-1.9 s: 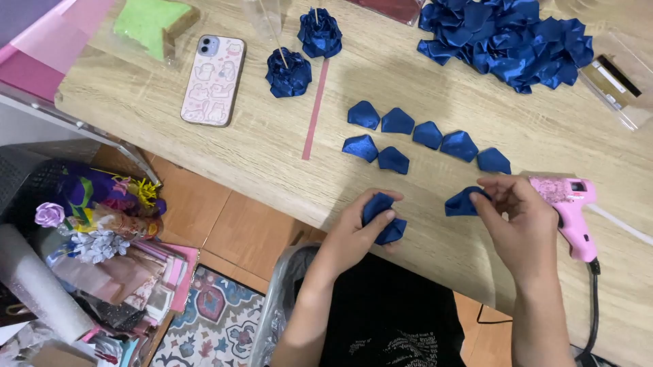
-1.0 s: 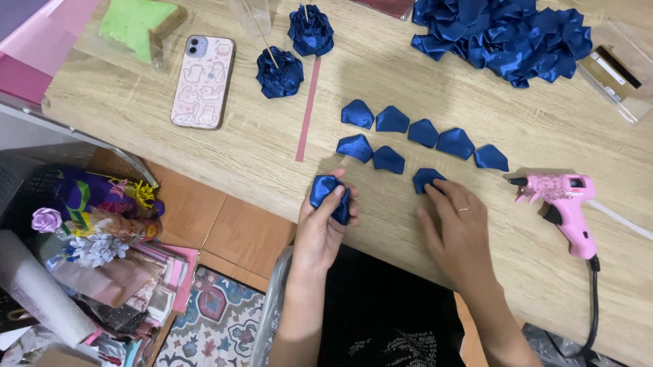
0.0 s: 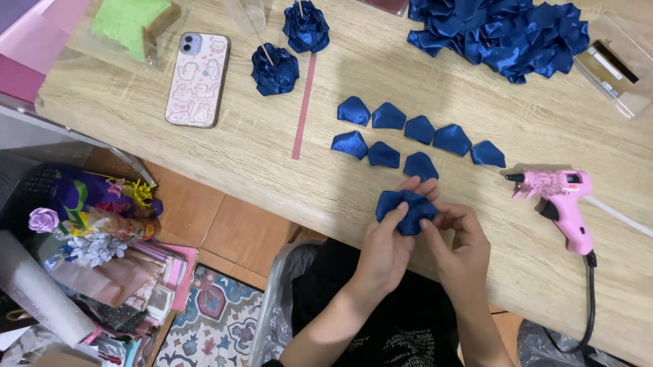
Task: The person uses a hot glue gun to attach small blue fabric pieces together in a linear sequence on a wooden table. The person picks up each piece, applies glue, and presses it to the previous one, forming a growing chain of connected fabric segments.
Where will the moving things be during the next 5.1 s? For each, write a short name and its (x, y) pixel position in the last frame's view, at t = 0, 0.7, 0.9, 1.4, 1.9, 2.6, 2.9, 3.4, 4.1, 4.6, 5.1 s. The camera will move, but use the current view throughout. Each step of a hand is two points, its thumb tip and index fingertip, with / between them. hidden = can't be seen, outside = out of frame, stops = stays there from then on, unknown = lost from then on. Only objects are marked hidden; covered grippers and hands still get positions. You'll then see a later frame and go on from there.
blue satin petal: (419, 214) (460, 197) (458, 193) (454, 182) stops
blue satin petal: hidden hidden hidden hidden (440, 220) (427, 215) (394, 202) (373, 195) (375, 186) (364, 182) (364, 189)
blue satin petal: (392, 206) (343, 190) (358, 193) (375, 196) (406, 212) (323, 189) (325, 184) (330, 180) (339, 175) (331, 166) (332, 171)
left hand: (406, 205)/(418, 181) (357, 190)/(370, 162) (373, 192)/(387, 167) (391, 196)/(409, 173) (424, 212)/(435, 184) (319, 181)/(348, 161) (330, 185)/(332, 153) (318, 171)/(336, 172) (330, 177)/(341, 165) (339, 204)/(350, 172) (307, 193)/(277, 171)
right hand: (425, 221)/(433, 209) (479, 210)/(466, 212) (476, 208)/(466, 215) (452, 216)/(445, 190) (438, 230)/(441, 216) (454, 234)/(427, 213) (395, 207)/(402, 181) (368, 202)/(377, 185) (369, 196)/(367, 194) (368, 201)/(363, 195) (486, 123)/(485, 117)

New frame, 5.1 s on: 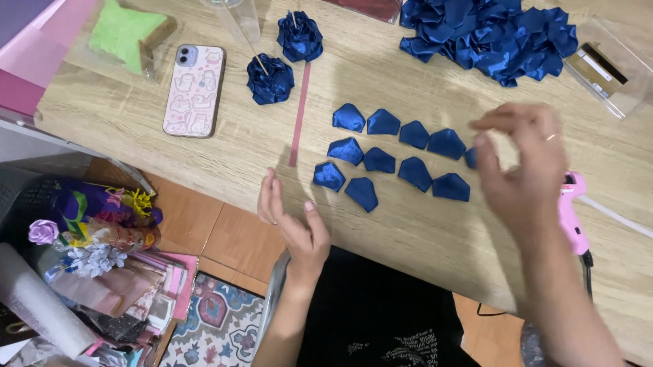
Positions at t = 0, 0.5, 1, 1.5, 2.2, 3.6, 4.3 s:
pink hot glue gun: (567, 200) (567, 200) (567, 200) (567, 200) (567, 200) (587, 206) (557, 225)
blue satin petal: hidden hidden hidden (408, 191) (399, 206) (417, 197) (417, 197)
blue satin petal: hidden hidden hidden (420, 222) (452, 216) (445, 225) (458, 215)
left hand: (305, 202)/(274, 182) (307, 195)/(282, 174) (304, 194)/(291, 172) (379, 217)/(390, 195) (404, 233)/(415, 232) (454, 229)/(456, 232) (464, 219)/(467, 227)
right hand: (478, 131)/(477, 125) (501, 79)/(501, 61) (555, 46)/(558, 29) (422, 209)/(414, 170) (466, 230)/(462, 232) (565, 227)/(584, 217) (502, 250)/(504, 226)

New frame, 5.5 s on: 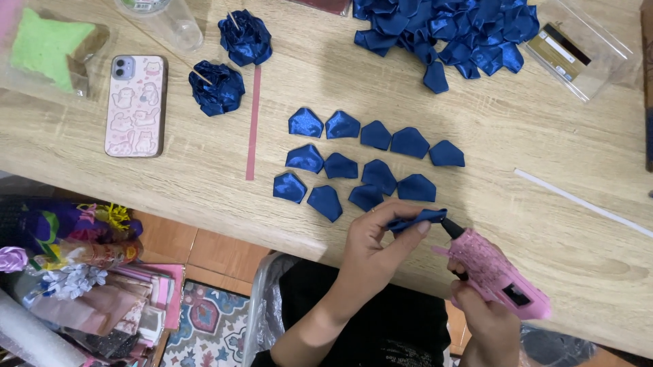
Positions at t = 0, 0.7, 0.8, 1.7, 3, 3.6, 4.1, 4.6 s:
pink hot glue gun: (494, 272) (532, 210) (533, 208) (528, 207) (528, 207) (528, 207) (528, 207) (537, 210)
blue satin petal: (365, 197) (365, 197) (365, 197) (376, 201) (427, 218) (436, 235) (424, 219) (406, 196)
blue satin petal: (418, 219) (363, 197) (360, 192) (351, 196) (388, 211) (399, 224) (390, 191) (363, 182)
left hand: (427, 226)/(435, 214) (376, 201)/(376, 200) (367, 195)/(373, 195) (370, 198)/(370, 206) (407, 218)/(400, 209) (423, 235)/(418, 226) (429, 230)/(429, 226) (415, 208)/(414, 219)
right hand: (457, 283)/(456, 266) (523, 228)/(533, 211) (529, 223)/(535, 217) (371, 203)/(376, 196) (416, 222)/(426, 212) (424, 226)/(426, 218) (499, 218)/(498, 203) (526, 233)/(545, 229)

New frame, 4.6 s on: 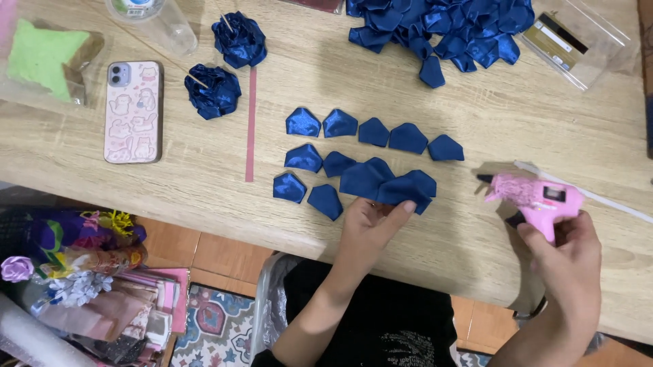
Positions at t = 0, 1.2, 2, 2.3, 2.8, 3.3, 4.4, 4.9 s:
pink hot glue gun: (538, 202) (478, 259) (523, 204) stops
blue satin petal: (421, 181) (421, 181) (421, 181) (421, 181) (417, 198) (431, 231) (442, 230) (439, 224)
blue satin petal: (404, 194) (398, 200) (363, 189) (365, 191) (376, 198) (399, 205) (424, 207) (417, 208)
blue satin petal: (361, 180) (356, 194) (321, 187) (325, 188) (335, 192) (367, 188) (398, 176) (390, 180)
left hand: (414, 204)/(414, 216) (413, 209)/(418, 199) (378, 193)/(384, 184) (380, 195)/(386, 193) (400, 202)/(395, 207) (413, 215)/(412, 217) (427, 229)/(417, 224) (420, 214)/(417, 226)
right hand: (527, 225)/(546, 220) (452, 268)/(449, 256) (525, 214)/(551, 194) (524, 209)/(560, 191) (417, 199)/(418, 188) (440, 231)/(441, 224) (433, 227)/(432, 219) (438, 213)/(431, 215)

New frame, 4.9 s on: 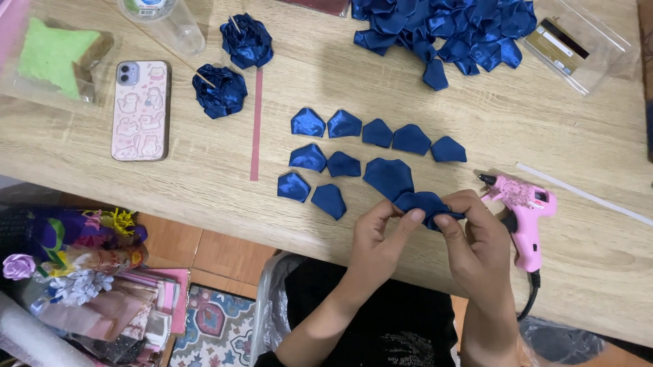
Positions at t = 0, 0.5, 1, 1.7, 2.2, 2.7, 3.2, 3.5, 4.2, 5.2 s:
pink hot glue gun: (525, 206) (525, 206) (525, 206) (525, 206) (525, 206) (525, 207) (493, 265) (473, 260) (469, 260) (448, 266)
blue satin petal: (442, 219) (440, 221) (445, 223) (433, 219) (418, 207) (408, 185) stops
blue satin petal: (420, 204) (419, 205) (421, 209) (410, 200) (402, 187) (386, 174) (388, 179) (388, 180) stops
blue satin petal: (393, 178) (389, 181) (390, 184) (378, 172) (382, 176) (362, 173) (362, 182) (362, 185) stops
left hand: (422, 212)/(419, 224) (420, 214)/(416, 228) (421, 218)/(414, 235) (414, 208)/(413, 215) (422, 217)/(430, 205) (407, 204)/(414, 225) (412, 202)/(386, 235) (415, 205)/(385, 238) (411, 206)/(384, 241) (408, 202)/(385, 236)
right hand: (440, 211)/(433, 214) (430, 224)/(434, 218) (427, 225)/(434, 228) (443, 220)/(443, 207) (516, 219)/(510, 216) (516, 239)/(540, 227) (460, 273)/(465, 244) (452, 268)/(445, 243) (453, 267)/(441, 246) (447, 259)/(464, 247)

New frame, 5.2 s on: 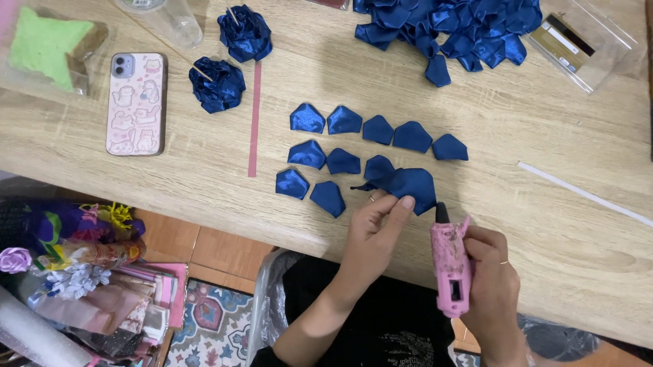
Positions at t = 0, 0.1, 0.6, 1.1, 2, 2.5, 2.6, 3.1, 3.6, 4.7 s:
pink hot glue gun: (451, 266) (446, 269) (436, 259) (447, 252) (525, 206) (525, 212) stops
blue satin petal: (379, 167) (379, 167) (379, 167) (379, 167) (379, 167) (379, 167) (376, 172) (429, 218) (424, 220) (422, 219)
blue satin petal: (413, 189) (413, 189) (410, 188) (395, 179) (358, 169) (343, 173) (344, 174) (387, 180) (405, 189) (404, 187)
blue satin petal: (388, 182) (387, 182) (384, 182) (369, 175) (335, 163) (322, 173) (321, 174) (361, 175) (377, 180) (378, 174)
blue satin petal: (363, 187) (363, 187) (360, 186) (346, 178) (316, 174) (305, 180) (306, 180) (339, 179) (350, 181) (353, 173)
left hand: (411, 201)/(387, 235) (411, 201)/(384, 235) (408, 200)/(382, 233) (391, 191)/(369, 225) (356, 183)/(341, 220) (343, 185)/(344, 222) (346, 186)/(348, 220) (384, 192)/(374, 230) (413, 209)/(413, 226) (417, 213)/(408, 224)
right hand: (449, 258)/(467, 246) (452, 256)/(464, 246) (451, 253)/(458, 238) (447, 276)/(461, 236) (529, 226)/(551, 221) (396, 170)/(391, 157) (377, 178)/(383, 155) (438, 215)/(439, 211) (423, 215)/(425, 214) (426, 227)/(428, 194)

